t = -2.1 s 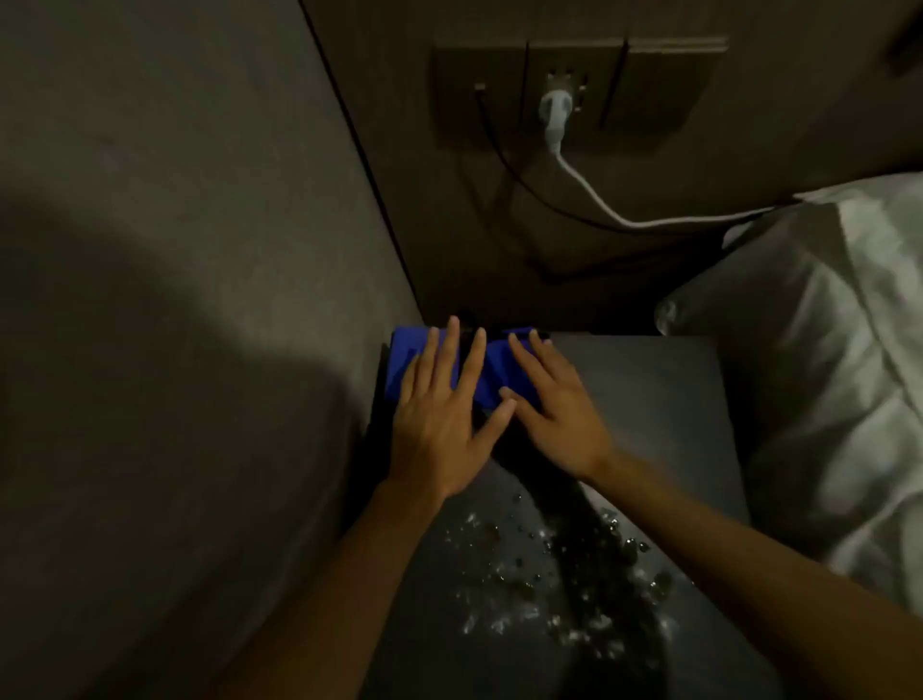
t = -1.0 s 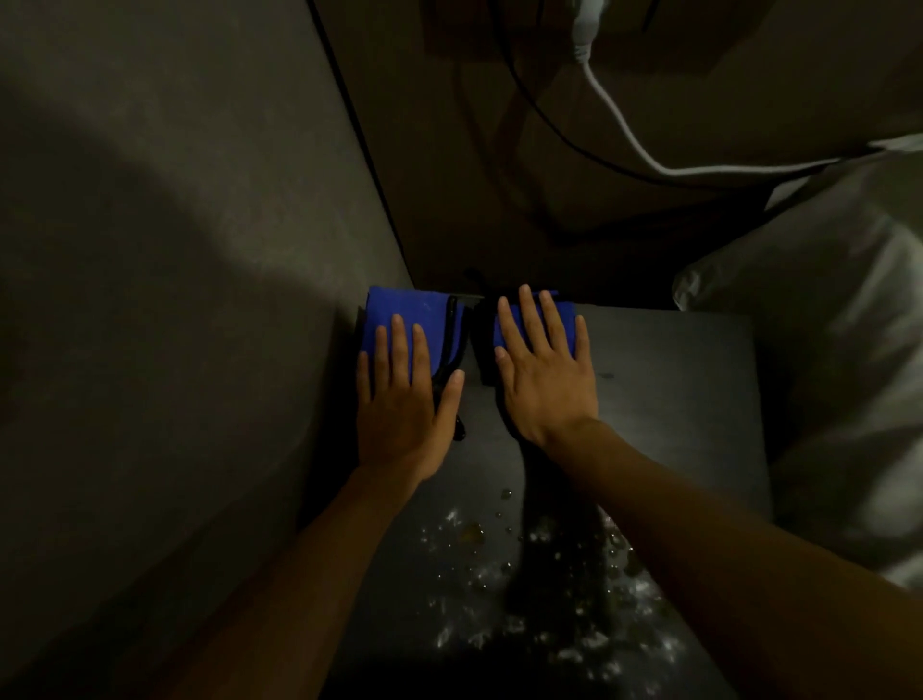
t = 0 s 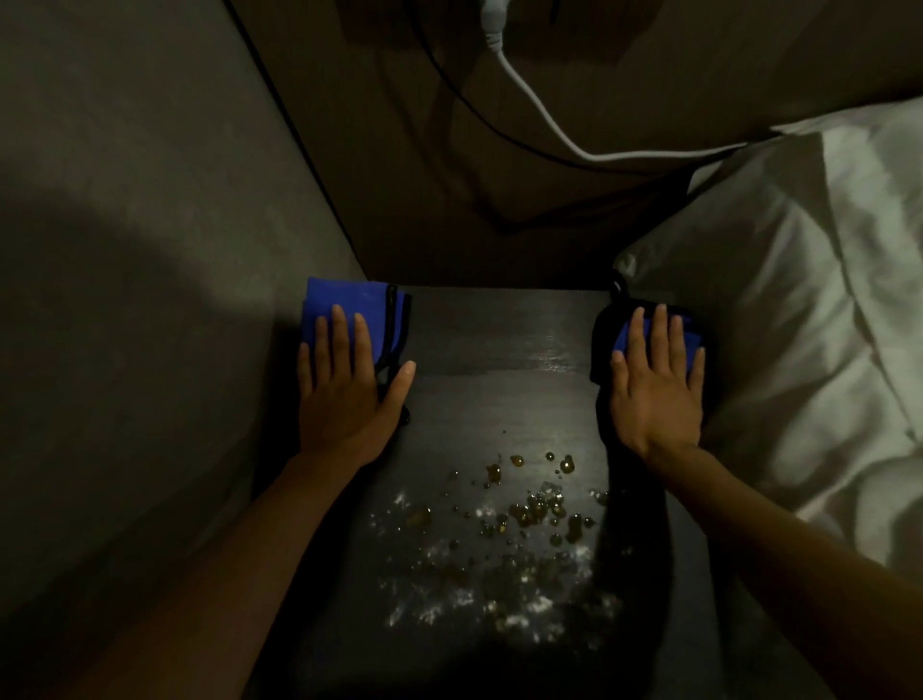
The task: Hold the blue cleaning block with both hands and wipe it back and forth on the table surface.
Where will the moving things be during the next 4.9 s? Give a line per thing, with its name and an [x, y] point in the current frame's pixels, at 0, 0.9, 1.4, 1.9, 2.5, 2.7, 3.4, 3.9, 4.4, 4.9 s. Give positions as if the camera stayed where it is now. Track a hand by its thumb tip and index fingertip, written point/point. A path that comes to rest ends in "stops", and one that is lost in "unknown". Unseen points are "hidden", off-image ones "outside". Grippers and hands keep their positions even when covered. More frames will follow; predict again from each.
folded blue cloth with black trim: [652, 349] [624, 371] [539, 373] [474, 380] [413, 402] [388, 404] [349, 459] [399, 455] [476, 445] [574, 441]
left hand: [410, 364]/[355, 312] [369, 373]/[360, 328] [350, 376]/[344, 337] [357, 387]/[355, 335] [351, 356]/[352, 332] [352, 352]/[351, 328] [344, 378]/[352, 336] [367, 416]/[341, 361] [381, 418]/[344, 359] [339, 393]/[355, 355]
right hand: [623, 355]/[646, 313] [606, 370]/[647, 337] [512, 370]/[559, 338] [443, 386]/[477, 340] [380, 405]/[412, 357] [339, 421]/[367, 366] [322, 496]/[315, 447] [387, 489]/[355, 438] [459, 474]/[442, 415] [559, 463]/[549, 406]

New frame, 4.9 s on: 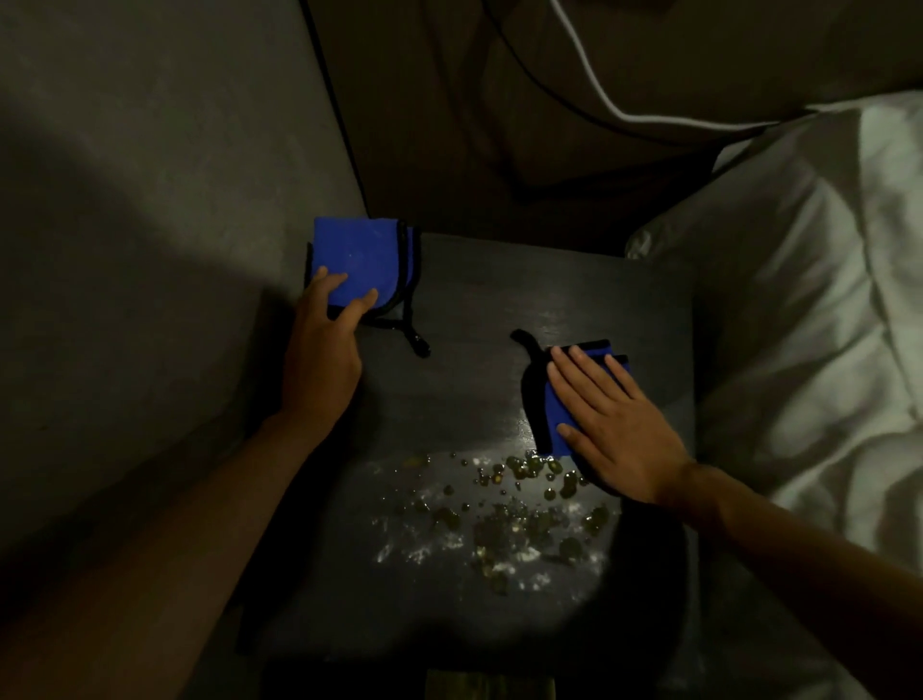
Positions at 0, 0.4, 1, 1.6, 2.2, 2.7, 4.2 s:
folded blue cloth with black trim: [577, 400] [600, 400] [647, 406] [644, 410] [645, 434] [624, 450] [435, 450]
left hand: [344, 331]/[364, 295] [333, 339]/[365, 298] [345, 340]/[353, 277] [381, 375]/[371, 328] [374, 373]/[369, 327] [380, 375]/[372, 326] [354, 378]/[367, 325]
right hand: [560, 419]/[554, 366] [584, 418]/[577, 363] [627, 417]/[646, 366] [622, 412]/[614, 364] [620, 416]/[611, 369] [623, 419]/[645, 365] [413, 426]/[480, 406]

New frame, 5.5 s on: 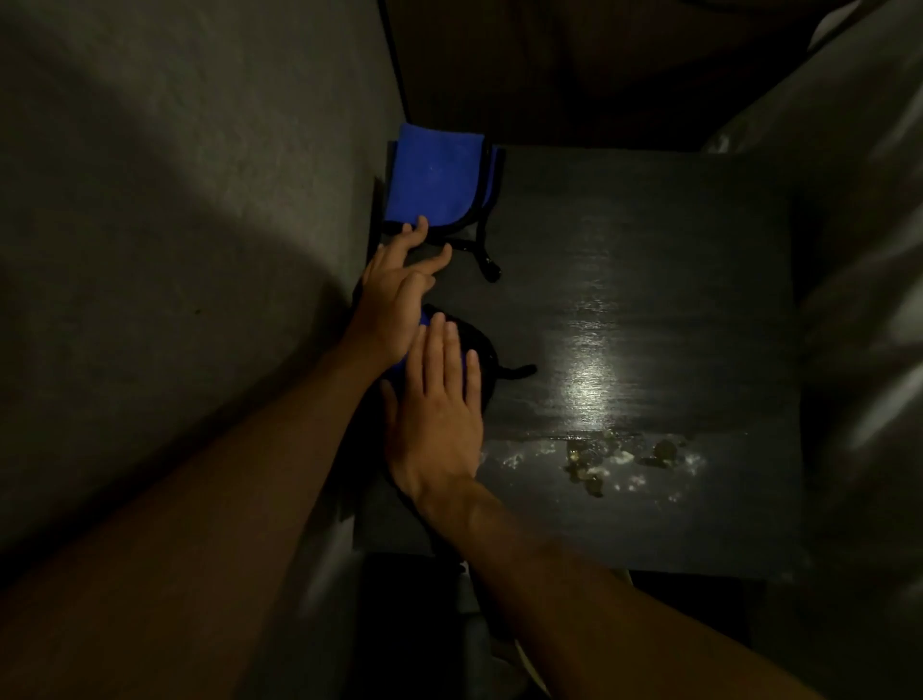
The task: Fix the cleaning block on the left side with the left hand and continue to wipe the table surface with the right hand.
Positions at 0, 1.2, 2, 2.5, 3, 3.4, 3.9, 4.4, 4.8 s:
folded blue cloth with black trim: [436, 364] [427, 425] [468, 446] [533, 447] [596, 438] [657, 423] [720, 415] [745, 421] [753, 455]
left hand: [425, 275]/[457, 247] [448, 300]/[441, 244] [448, 302]/[441, 248] [449, 302]/[440, 246] [445, 302]/[441, 246] [440, 306]/[437, 250] stops
right hand: [391, 378]/[425, 326] [359, 431]/[377, 387] [431, 481]/[400, 429] [496, 482]/[457, 433] [563, 473]/[521, 423] [622, 452]/[583, 400] [675, 433]/[651, 374] [702, 416]/[704, 360] [726, 423]/[753, 381]

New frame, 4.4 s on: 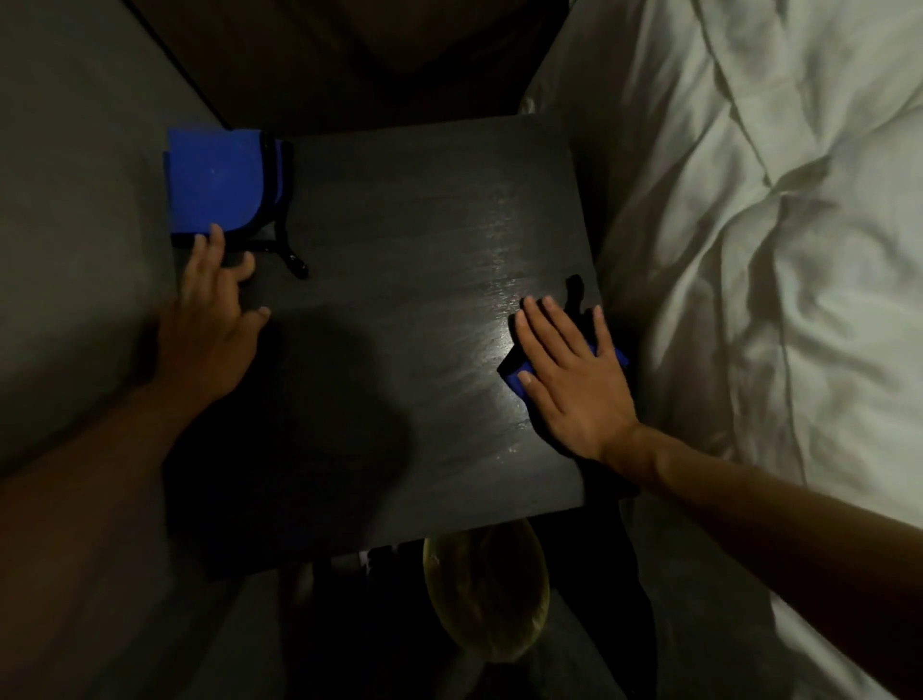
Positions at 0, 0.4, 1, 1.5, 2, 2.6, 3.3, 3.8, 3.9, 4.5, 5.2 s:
folded blue cloth with black trim: [564, 364] [576, 393] [569, 411] [567, 418] [561, 444] [551, 445] [529, 454] [477, 466] [453, 471] [312, 494] [272, 508]
right hand: [526, 368]/[524, 315] [545, 370]/[569, 325] [566, 425]/[516, 373] [554, 424]/[542, 359] [550, 439]/[509, 401] [538, 439]/[529, 383] [513, 436]/[530, 381] [463, 453]/[476, 395] [440, 459]/[452, 400] [297, 483]/[311, 421] [285, 523]/[232, 477]

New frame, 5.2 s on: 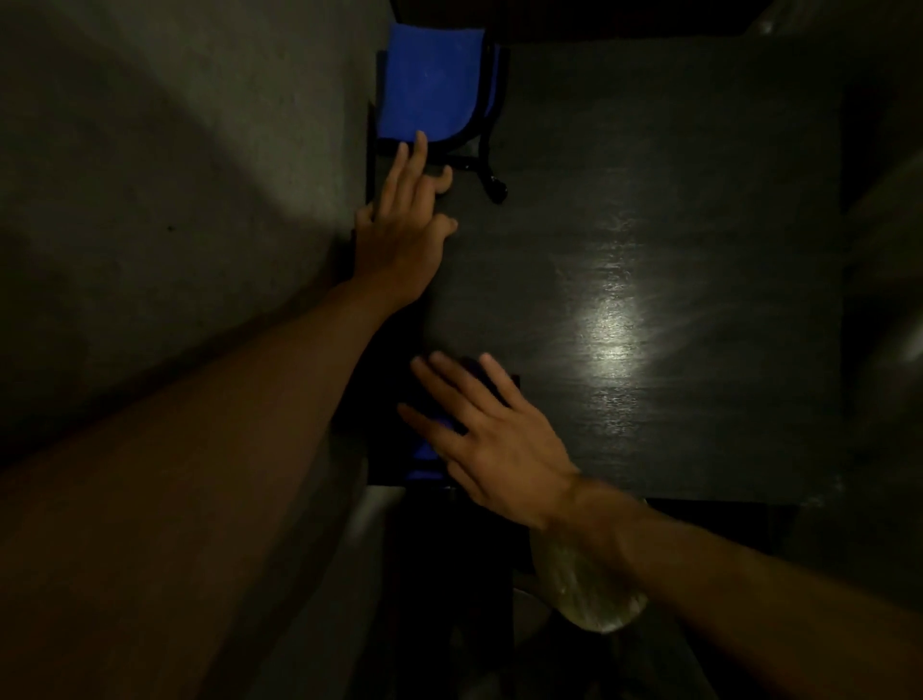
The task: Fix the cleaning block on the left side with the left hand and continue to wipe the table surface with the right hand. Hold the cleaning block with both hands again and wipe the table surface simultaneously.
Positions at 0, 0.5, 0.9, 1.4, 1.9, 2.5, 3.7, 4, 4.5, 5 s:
folded blue cloth with black trim: [454, 430] [438, 420] [413, 401] [438, 328] [455, 231] [441, 186] [435, 49] [436, 59] stops
folded lighter blue cloth with black trim: [438, 87] [438, 87] [438, 87] [438, 87] [445, 79] [432, 7] [534, 42] [530, 85] [541, 75] [550, 74]
left hand: [448, 221]/[446, 171] [446, 224]/[442, 171] [445, 218]/[446, 171] [432, 196]/[441, 163] [424, 138]/[423, 101] [423, 34]/outside [544, 109]/[539, 80] [488, 94]/[463, 37] [472, 114]/[459, 52] [467, 116]/[459, 57]
right hand: [448, 448]/[410, 392] [401, 448]/[372, 395] [365, 390]/[386, 338] [396, 310]/[434, 261] [438, 252]/[457, 184] [390, 243]/[417, 184] [568, 31]/[569, 33] [551, 76]/[620, 15] [490, 73]/[504, 14] [505, 68]/[515, 10]

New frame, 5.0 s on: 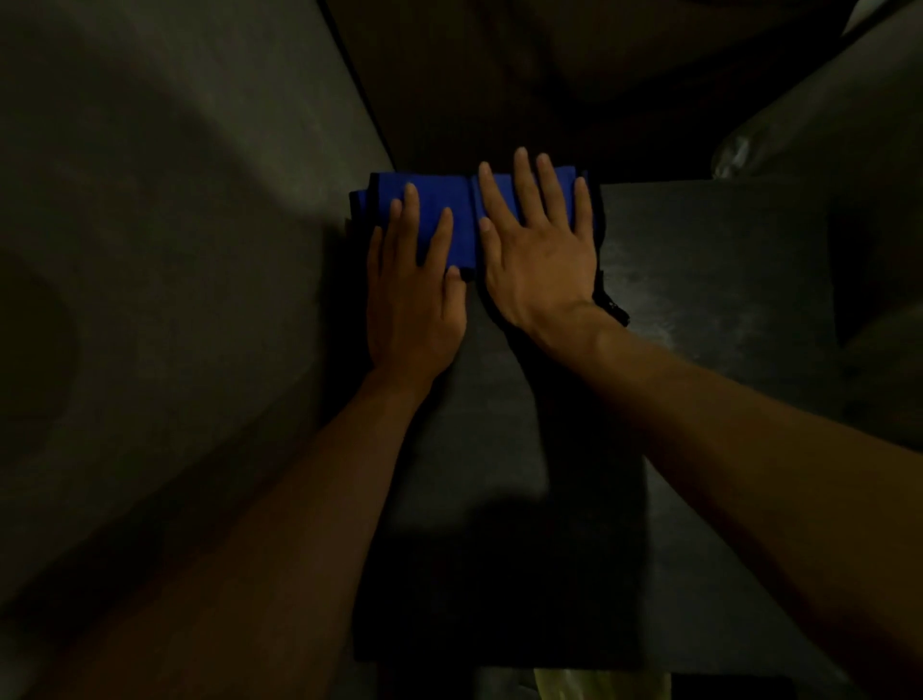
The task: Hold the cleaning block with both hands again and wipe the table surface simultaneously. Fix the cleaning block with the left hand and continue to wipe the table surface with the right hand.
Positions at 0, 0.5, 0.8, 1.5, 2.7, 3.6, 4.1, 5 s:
folded lighter blue cloth with black trim: [534, 219] [593, 218] [647, 221] [764, 226] [662, 297] [459, 344] [426, 380] [640, 351]
left hand: [450, 270]/[440, 210] [456, 271]/[443, 211] [458, 273]/[443, 211] [458, 274]/[445, 208] [453, 279]/[449, 209] [447, 242]/[447, 206] [438, 258]/[444, 203] [476, 349]/[431, 281]
right hand: [487, 221]/[495, 163] [546, 218]/[556, 159] [599, 217]/[608, 159] [713, 219]/[726, 162] [601, 291]/[627, 230] [398, 363]/[407, 296] [401, 433]/[371, 388] [601, 381]/[579, 324]

